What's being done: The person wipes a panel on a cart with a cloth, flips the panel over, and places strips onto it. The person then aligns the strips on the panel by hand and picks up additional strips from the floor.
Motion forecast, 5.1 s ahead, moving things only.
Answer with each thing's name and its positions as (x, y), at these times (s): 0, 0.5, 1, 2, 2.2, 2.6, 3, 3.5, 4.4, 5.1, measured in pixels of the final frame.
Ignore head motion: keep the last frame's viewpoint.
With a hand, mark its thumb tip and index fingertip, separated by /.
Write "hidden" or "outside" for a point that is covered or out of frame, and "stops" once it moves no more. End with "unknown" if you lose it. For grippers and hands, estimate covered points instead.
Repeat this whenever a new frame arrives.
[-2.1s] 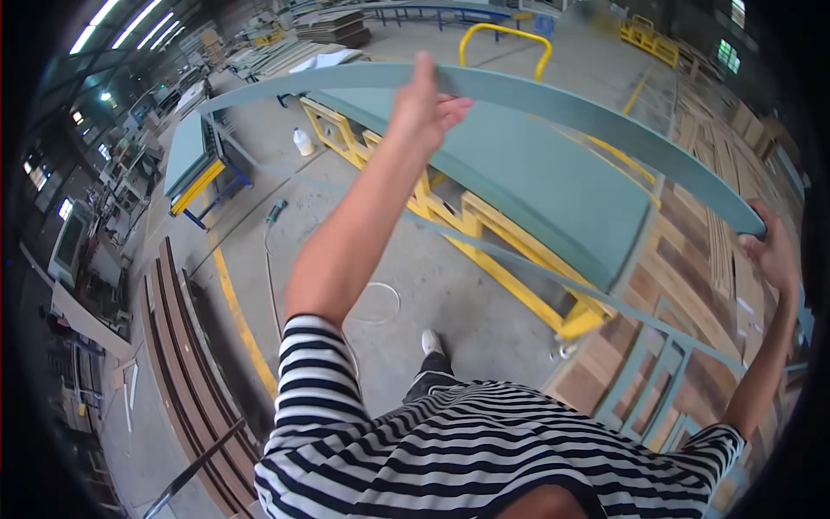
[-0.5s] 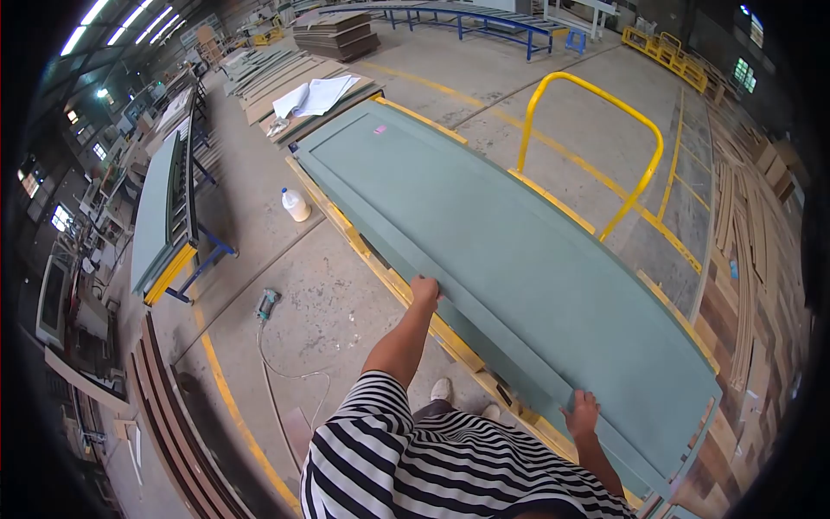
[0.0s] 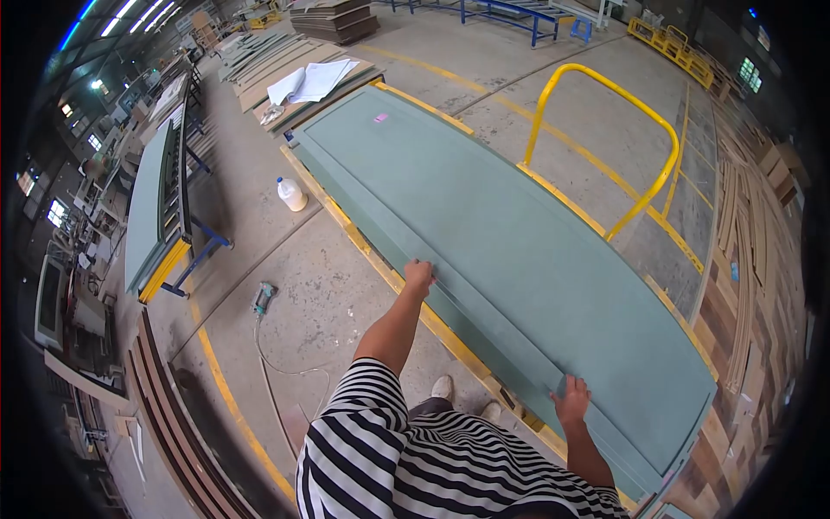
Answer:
long green rectangular frame of strips: (503, 259) (505, 266) (501, 266) (550, 281) (574, 321) (644, 387) (669, 422) (674, 424) (670, 419) (668, 421)
left hand: (427, 267)/(429, 262) (460, 301)/(471, 288) (454, 293)/(465, 287) (449, 294)/(460, 287) (454, 315)/(477, 297) (581, 444)/(602, 432) (626, 475)/(643, 463) (625, 473)/(641, 461) (624, 472)/(639, 461) (618, 467)/(634, 454)
right hand: (552, 398)/(569, 377) (546, 404)/(564, 379) (547, 402)/(561, 380) (545, 397)/(557, 379) (554, 408)/(566, 392) (636, 481)/(645, 481) (648, 499)/(660, 492) stops

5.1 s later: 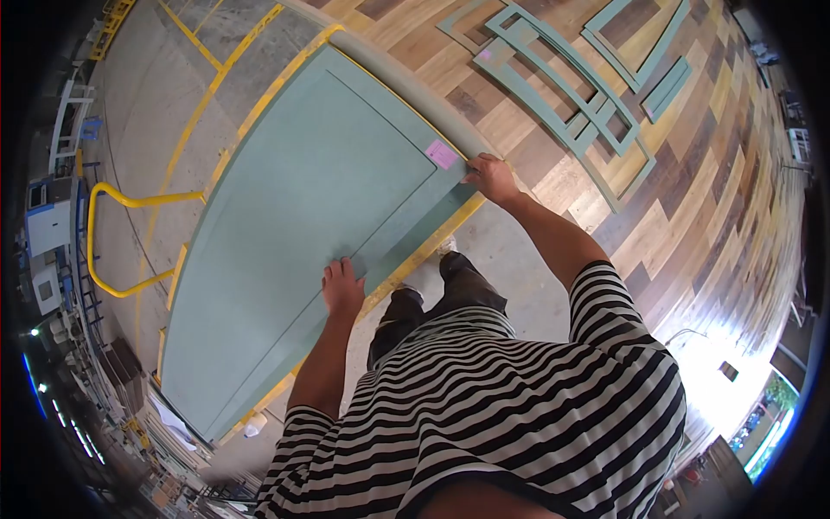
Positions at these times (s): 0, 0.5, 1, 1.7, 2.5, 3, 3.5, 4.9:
long green rectangular frame of strips: (279, 247) (273, 243) (273, 242) (264, 272) (266, 267) (272, 256) (272, 260) (267, 264)
left hand: (362, 281)/(346, 260) (360, 281)/(344, 261) (362, 280)/(345, 260) (461, 356)/(451, 357) (514, 368)/(509, 368) (533, 364)/(530, 364) (524, 358)/(519, 360) (528, 357)/(525, 357)
right hand: (465, 180)/(470, 166) (464, 180)/(469, 167) (465, 179)/(470, 166) (467, 178)/(476, 172) (469, 175)/(471, 166) (470, 174)/(472, 166) (468, 177)/(473, 166) (463, 180)/(455, 155)

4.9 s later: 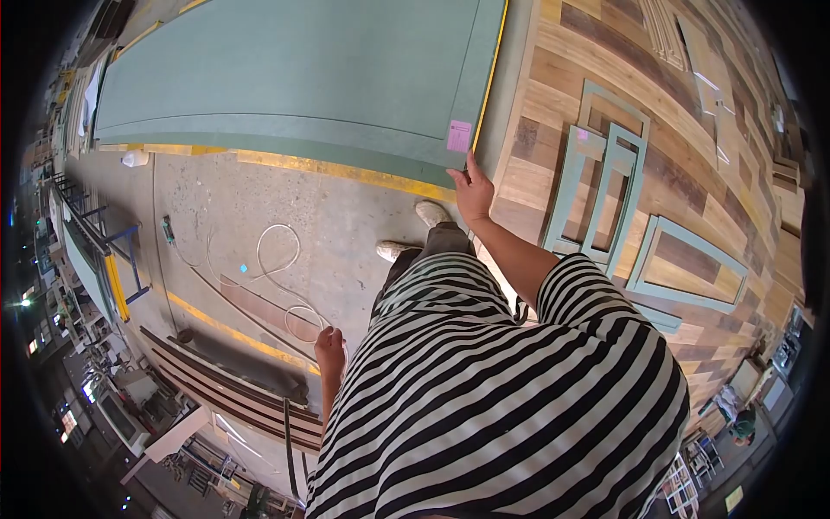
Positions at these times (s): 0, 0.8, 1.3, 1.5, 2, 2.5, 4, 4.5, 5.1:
long green rectangular frame of strips: (262, 54) (227, 59) (302, 27) (302, 27) (302, 27) (111, 98) (96, 99) stops
left hand: (337, 330)/(336, 328) (305, 310)/(303, 308) (229, 308)/(235, 307) (202, 297)/(207, 297) (145, 255)/(151, 257) (127, 233)/(129, 235) (92, 138)/(92, 129) stops
right hand: (449, 170)/(468, 150) (388, 147)/(394, 125) (226, 141)/(216, 125) (192, 138)/(183, 126) (130, 136)/(126, 129) (114, 138)/(111, 128) (100, 138)/(99, 127) stops

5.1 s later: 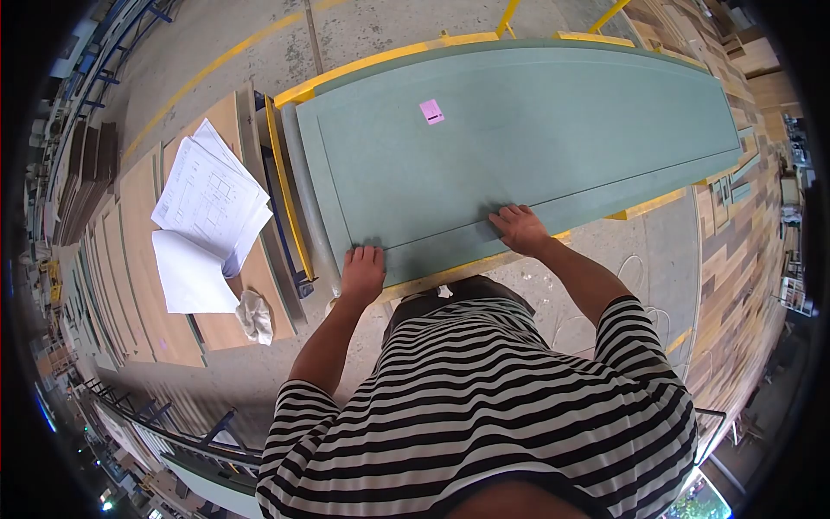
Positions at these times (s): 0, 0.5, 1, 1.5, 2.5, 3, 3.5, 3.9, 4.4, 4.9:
left hand: (382, 272)/(379, 253) (381, 271)/(379, 252) (383, 273)/(378, 249) (380, 269)/(378, 252) (355, 247)/(328, 244) (352, 249)/(327, 246) (353, 249)/(327, 245) (357, 258)/(328, 256) (352, 272)/(330, 270) (348, 255)/(329, 252)
right hand: (505, 240)/(492, 216) (503, 240)/(490, 217) (466, 252)/(454, 228) (462, 253)/(450, 230) (462, 254)/(451, 232) (464, 252)/(453, 232) (464, 253)/(452, 231) (473, 251)/(463, 227) (512, 239)/(506, 214) (521, 236)/(516, 211)

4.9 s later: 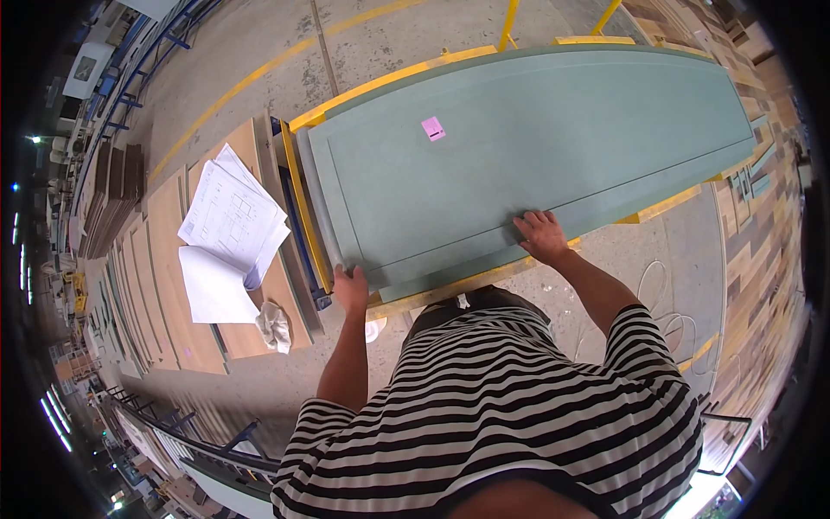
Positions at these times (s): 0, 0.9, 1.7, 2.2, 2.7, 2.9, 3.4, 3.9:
left hand: (358, 268)/(342, 265) (365, 259)/(335, 252) (364, 260)/(335, 254) (365, 260)/(336, 254) (368, 265)/(342, 269) (369, 267)/(344, 272) (379, 293)/(360, 299) (369, 316)/(373, 323)
right hand: (524, 245)/(517, 220) (525, 244)/(518, 220) (525, 245)/(518, 220) (538, 240)/(532, 215) (548, 237)/(544, 211) (550, 236)/(545, 211) (573, 229)/(571, 201) (577, 285)/(589, 277)

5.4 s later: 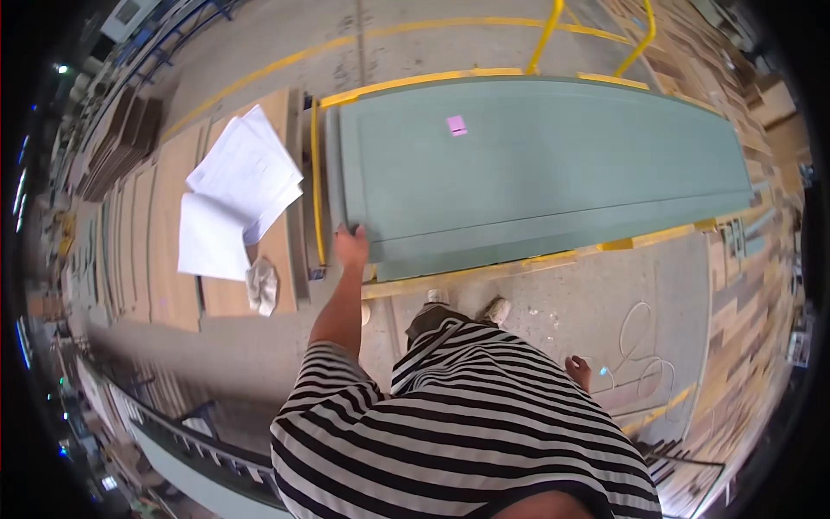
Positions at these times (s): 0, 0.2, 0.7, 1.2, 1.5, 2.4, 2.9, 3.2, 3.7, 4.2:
long green rectangular frame of strips: (564, 145) (565, 144) (565, 144) (560, 144) (556, 153) (579, 122) (579, 122) (579, 122) (579, 122) (753, 171)
left hand: (365, 230)/(351, 226) (357, 221)/(347, 221) (350, 212)/(344, 213) (348, 208)/(345, 207) (345, 211)/(346, 215) (636, 235)/(631, 219) (708, 217)/(705, 202) (726, 210)/(726, 197) (738, 203)/(738, 192) (750, 200)/(752, 190)
right hand: (569, 357)/(574, 354) (588, 359)/(589, 358) (572, 353)/(574, 353) (568, 351)/(570, 352) (571, 357)/(575, 357) (640, 391)/(637, 393) (683, 363)/(678, 364) (710, 336)/(706, 337) (755, 281)/(752, 283) (761, 204)/(759, 204)

